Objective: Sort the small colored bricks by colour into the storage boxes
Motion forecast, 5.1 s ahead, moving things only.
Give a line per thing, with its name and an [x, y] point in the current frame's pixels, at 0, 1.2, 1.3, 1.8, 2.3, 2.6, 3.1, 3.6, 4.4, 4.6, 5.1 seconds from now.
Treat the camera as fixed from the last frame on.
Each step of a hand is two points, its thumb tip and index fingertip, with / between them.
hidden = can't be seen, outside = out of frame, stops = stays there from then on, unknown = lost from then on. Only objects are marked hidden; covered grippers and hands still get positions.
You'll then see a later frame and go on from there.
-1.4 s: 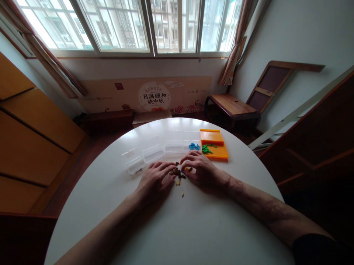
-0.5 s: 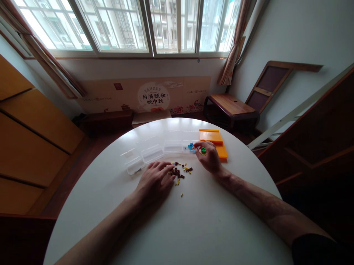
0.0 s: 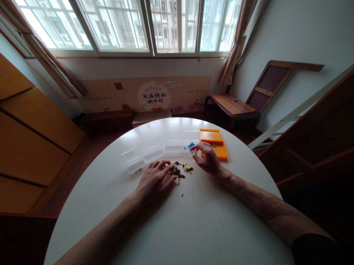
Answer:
small blue brick: hidden hidden hidden hidden hidden [178, 171] [191, 149] [194, 147] hidden hidden hidden
small dark brown brick: hidden hidden hidden hidden hidden hidden hidden [160, 171] [163, 159] [166, 151] [172, 144]
left hand: [174, 176]/[176, 167] [173, 170]/[172, 171] [172, 168]/[173, 170] [173, 168]/[173, 169] [174, 168]/[174, 170] [175, 171]/[175, 171] [166, 168]/[165, 171] [159, 175]/[159, 173] [160, 160]/[159, 161] [165, 151]/[163, 153] [169, 142]/[170, 144]
right hand: [193, 152]/[191, 153] [191, 154]/[190, 156] [191, 154]/[190, 156] [190, 155]/[189, 158] [183, 167]/[182, 168] [179, 173]/[180, 172] [191, 150]/[192, 151] [195, 150]/[194, 149] [192, 156]/[189, 156] [191, 156]/[189, 156] [190, 160]/[187, 161]

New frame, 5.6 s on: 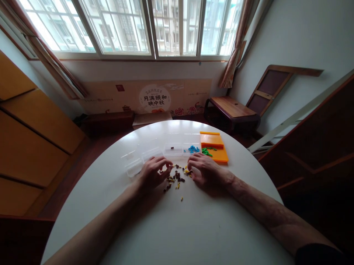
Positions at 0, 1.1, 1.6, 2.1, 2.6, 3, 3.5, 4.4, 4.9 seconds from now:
small dark brown brick: hidden [180, 167] [172, 150] [170, 151] [167, 152] [167, 152] [167, 152] [167, 152] hidden
small dark brown brick: hidden hidden hidden hidden [181, 169] [177, 160] [170, 156] hidden hidden
left hand: [171, 167]/[171, 168] [177, 170]/[179, 168] [169, 153]/[170, 152] [169, 155]/[168, 153] [181, 175]/[181, 170] [174, 161]/[175, 161] [168, 155]/[170, 154] [169, 158]/[168, 159] [168, 154]/[169, 153]
right hand: [193, 174]/[190, 173] [183, 169]/[183, 168] [184, 186]/[185, 180] [184, 180]/[183, 179] [184, 170]/[183, 169] [184, 172]/[184, 169] [184, 181]/[179, 181] stops

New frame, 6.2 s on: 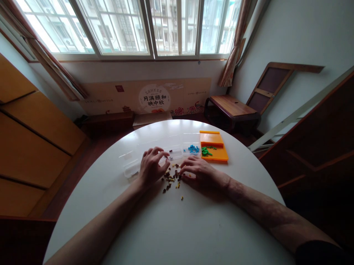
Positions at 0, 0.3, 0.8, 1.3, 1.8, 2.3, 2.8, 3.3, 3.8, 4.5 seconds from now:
small dark brown brick: hidden hidden [179, 174] [179, 174] [179, 172] [180, 170] [170, 156] hidden hidden hidden
small dark brown brick: hidden hidden hidden hidden hidden hidden hidden [182, 167] [181, 169] [168, 156]
left hand: [167, 159]/[168, 157] [171, 165]/[173, 166] [174, 173]/[176, 174] [176, 176]/[177, 176] [177, 176]/[178, 174] [178, 173]/[180, 171] [168, 157]/[168, 157] [178, 169]/[178, 166] [179, 171]/[179, 171] [167, 155]/[167, 156]
right hand: [183, 177]/[181, 177] [182, 179]/[179, 177] [182, 179]/[181, 177] [182, 179]/[179, 177] [182, 174]/[182, 173] [182, 172]/[182, 171] [184, 175]/[185, 175] [184, 167]/[184, 167] [182, 170]/[183, 170] [183, 170]/[182, 170]

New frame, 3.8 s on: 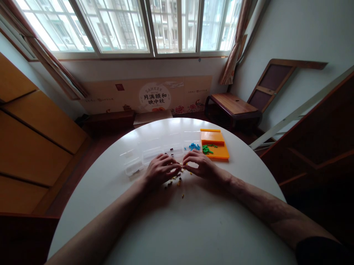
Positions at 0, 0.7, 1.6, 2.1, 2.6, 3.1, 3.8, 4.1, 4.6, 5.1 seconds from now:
small dark brown brick: [182, 166] [169, 154] hidden hidden hidden hidden hidden hidden hidden hidden
small dark brown brick: hidden hidden [181, 164] [170, 153] hidden hidden hidden hidden hidden hidden
small dark brown brick: hidden hidden hidden hidden [179, 164] [179, 165] [179, 164] [179, 165] [175, 157] [170, 152]
left hand: [180, 169]/[180, 169] [168, 153]/[168, 154] [178, 166]/[179, 165] [169, 154]/[169, 152] [177, 163]/[177, 162] [178, 165]/[178, 165] [177, 165]/[178, 165] [177, 165]/[177, 167] [174, 158]/[174, 158] [169, 154]/[170, 154]

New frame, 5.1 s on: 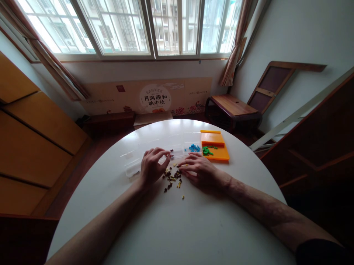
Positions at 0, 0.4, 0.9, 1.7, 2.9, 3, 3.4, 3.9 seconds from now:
small dark brown brick: hidden hidden [178, 162] [169, 153] hidden hidden hidden hidden
small dark brown brick: hidden hidden hidden hidden [183, 170] [183, 170] [182, 168] [169, 153]
left hand: [169, 155]/[170, 155] [176, 163]/[176, 162] [175, 162]/[175, 163] [167, 154]/[168, 155] [182, 174]/[181, 170] [182, 173]/[181, 170] [180, 171]/[181, 169] [167, 154]/[168, 152]

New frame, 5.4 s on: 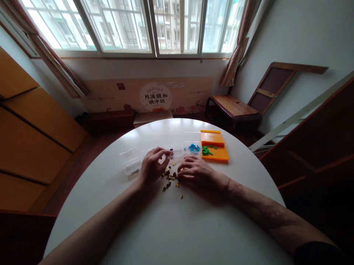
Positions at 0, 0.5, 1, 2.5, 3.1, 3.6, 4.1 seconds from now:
small dark brown brick: hidden [181, 165] [180, 166] [169, 153] hidden hidden hidden
small yellow brick: hidden hidden hidden hidden [181, 168] [180, 167] [177, 160]
left hand: [168, 156]/[171, 155] [176, 166]/[178, 163] [179, 168]/[180, 166] [169, 155]/[169, 154] [180, 169]/[179, 167] [179, 168]/[179, 168] [175, 161]/[174, 162]
right hand: [180, 179]/[178, 178] [183, 167]/[183, 167] stops

